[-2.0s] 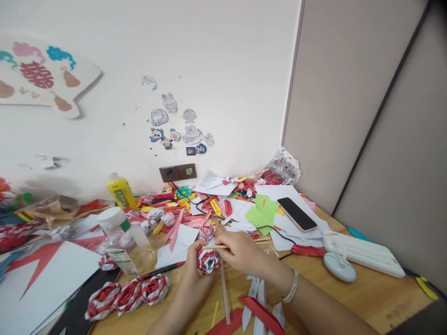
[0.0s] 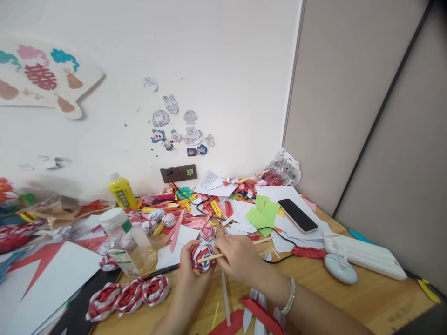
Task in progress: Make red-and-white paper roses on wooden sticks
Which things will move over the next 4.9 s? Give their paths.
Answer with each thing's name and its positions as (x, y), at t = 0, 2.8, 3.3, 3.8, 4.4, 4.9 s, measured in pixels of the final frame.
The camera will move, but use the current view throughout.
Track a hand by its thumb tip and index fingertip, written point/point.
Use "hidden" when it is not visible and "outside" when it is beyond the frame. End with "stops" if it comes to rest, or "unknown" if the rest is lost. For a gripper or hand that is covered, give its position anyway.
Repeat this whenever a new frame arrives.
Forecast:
left hand: (212, 259)/(199, 244) (211, 264)/(210, 242) (212, 258)/(210, 236) (211, 258)/(209, 234) (217, 261)/(203, 233) (217, 268)/(211, 241)
right hand: (218, 253)/(218, 253) (219, 249)/(215, 248) (224, 247)/(207, 236) (227, 250)/(207, 237) (222, 252)/(207, 236) (221, 256)/(207, 251)

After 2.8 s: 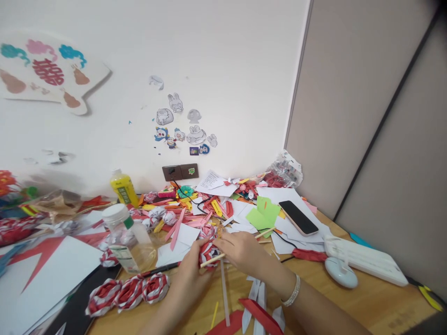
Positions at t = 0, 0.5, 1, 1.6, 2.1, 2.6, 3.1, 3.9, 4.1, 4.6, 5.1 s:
wooden stick: (237, 248) (239, 244) (238, 246) (236, 248) (236, 252) (235, 252) (236, 251) (230, 262) stops
left hand: (211, 263)/(211, 241) (213, 257)/(211, 235) (212, 257)/(210, 233) (218, 260)/(204, 231) (217, 267)/(212, 240) (216, 268)/(212, 242) (216, 270)/(213, 243) (216, 264)/(206, 239) stops
right hand: (220, 248)/(216, 247) (225, 247)/(209, 235) (227, 249)/(208, 235) (223, 251)/(208, 235) (222, 256)/(208, 250) (223, 257)/(205, 246) (224, 255)/(207, 250) (215, 268)/(200, 256) (216, 264)/(203, 250) (215, 267)/(200, 254) (214, 264)/(200, 253)

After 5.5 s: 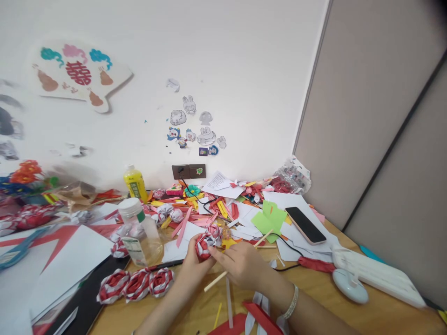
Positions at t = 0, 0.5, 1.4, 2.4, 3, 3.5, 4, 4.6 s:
left hand: (219, 251)/(207, 236) (218, 255)/(208, 237) (218, 250)/(213, 246) (221, 254)/(214, 253) (219, 256)/(214, 254) (221, 259)/(216, 256) (217, 265)/(216, 244) (220, 269)/(213, 237)

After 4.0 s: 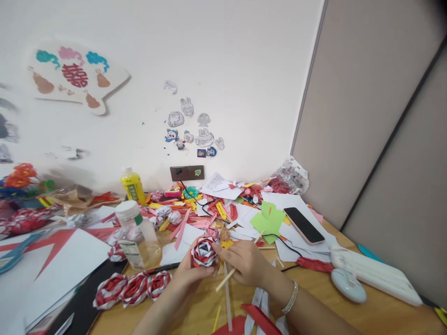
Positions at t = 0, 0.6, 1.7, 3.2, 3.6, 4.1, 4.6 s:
red-and-white paper rose: (204, 252) (206, 255) (210, 260) (208, 256) (202, 251) (204, 251) (138, 289)
wooden stick: (240, 261) (240, 263) (242, 263) (243, 264) (243, 236) (243, 242) (229, 254)
left hand: (216, 268)/(215, 246) (218, 271)/(211, 239) (221, 278)/(215, 243) (219, 270)/(210, 240) (217, 258)/(204, 239) (217, 258)/(206, 239) (135, 298)/(140, 270)
right hand: (228, 262)/(211, 245) (227, 263)/(211, 244) (229, 262)/(212, 252) (231, 265)/(214, 251) (238, 234)/(235, 219) (234, 232)/(230, 233) (232, 238)/(229, 240)

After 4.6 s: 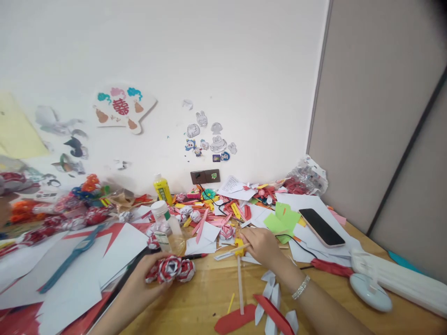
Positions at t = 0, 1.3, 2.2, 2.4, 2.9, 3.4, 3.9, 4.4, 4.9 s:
red-and-white paper rose: (170, 268) (150, 295) stops
wooden stick: (241, 248) (248, 249) (248, 255) (249, 254) (248, 254) (247, 255) (245, 252) (279, 209) (288, 218)
white folded paper strip: hidden hidden hidden hidden hidden hidden (273, 307) (273, 307) (269, 327)
left hand: (168, 275)/(170, 255) (235, 237)/(237, 240) (233, 237)/(235, 232) (236, 238)/(238, 232) (231, 236)/(231, 246) (226, 234)/(228, 245) (223, 233)/(222, 244) (225, 230)/(223, 243) (247, 259)/(237, 264)
right hand: (243, 234)/(241, 235) (238, 241)/(233, 237) (239, 248)/(232, 245) (236, 252)/(233, 252) (237, 250)/(231, 243) (237, 248)/(229, 241) (239, 246)/(227, 238) (267, 206)/(270, 195) (272, 333)/(265, 297)

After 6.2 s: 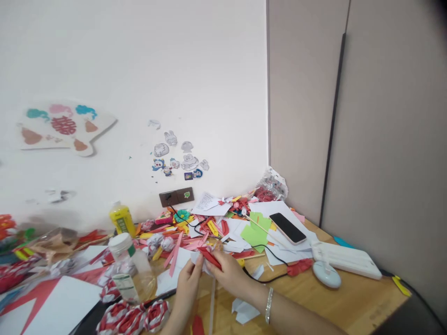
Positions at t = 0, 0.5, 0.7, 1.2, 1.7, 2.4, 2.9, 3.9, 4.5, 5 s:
folded red paper strip: (210, 258) (242, 229) (244, 234) stops
narrow red paper strip: hidden hidden hidden hidden (245, 251) (245, 251) (237, 242) (211, 276) (215, 275) (217, 279)
white folded paper strip: (200, 262) (196, 266) (196, 268) (195, 268) (213, 276) hidden hidden (208, 264) (212, 262) (215, 275)
white folded paper strip: hidden (243, 293) (243, 293) (222, 280) (217, 274) (252, 225) (253, 228) (256, 233) stops
left hand: (206, 254)/(205, 267) (197, 252)/(201, 261) (196, 253)/(200, 259) (195, 252)/(203, 261) (215, 261)/(215, 268) (204, 254)/(202, 270) (199, 255)/(201, 268) (209, 265)/(211, 266) (215, 263)/(216, 268) (216, 261)/(223, 283)
right hand: (207, 263)/(205, 261) (240, 233)/(240, 222) (229, 273)/(224, 266) (222, 285)/(219, 284) (214, 264)/(220, 260) (252, 230)/(248, 225) (243, 236)/(242, 239) (215, 267)/(219, 279) (217, 266)/(218, 273) (216, 263)/(212, 260)

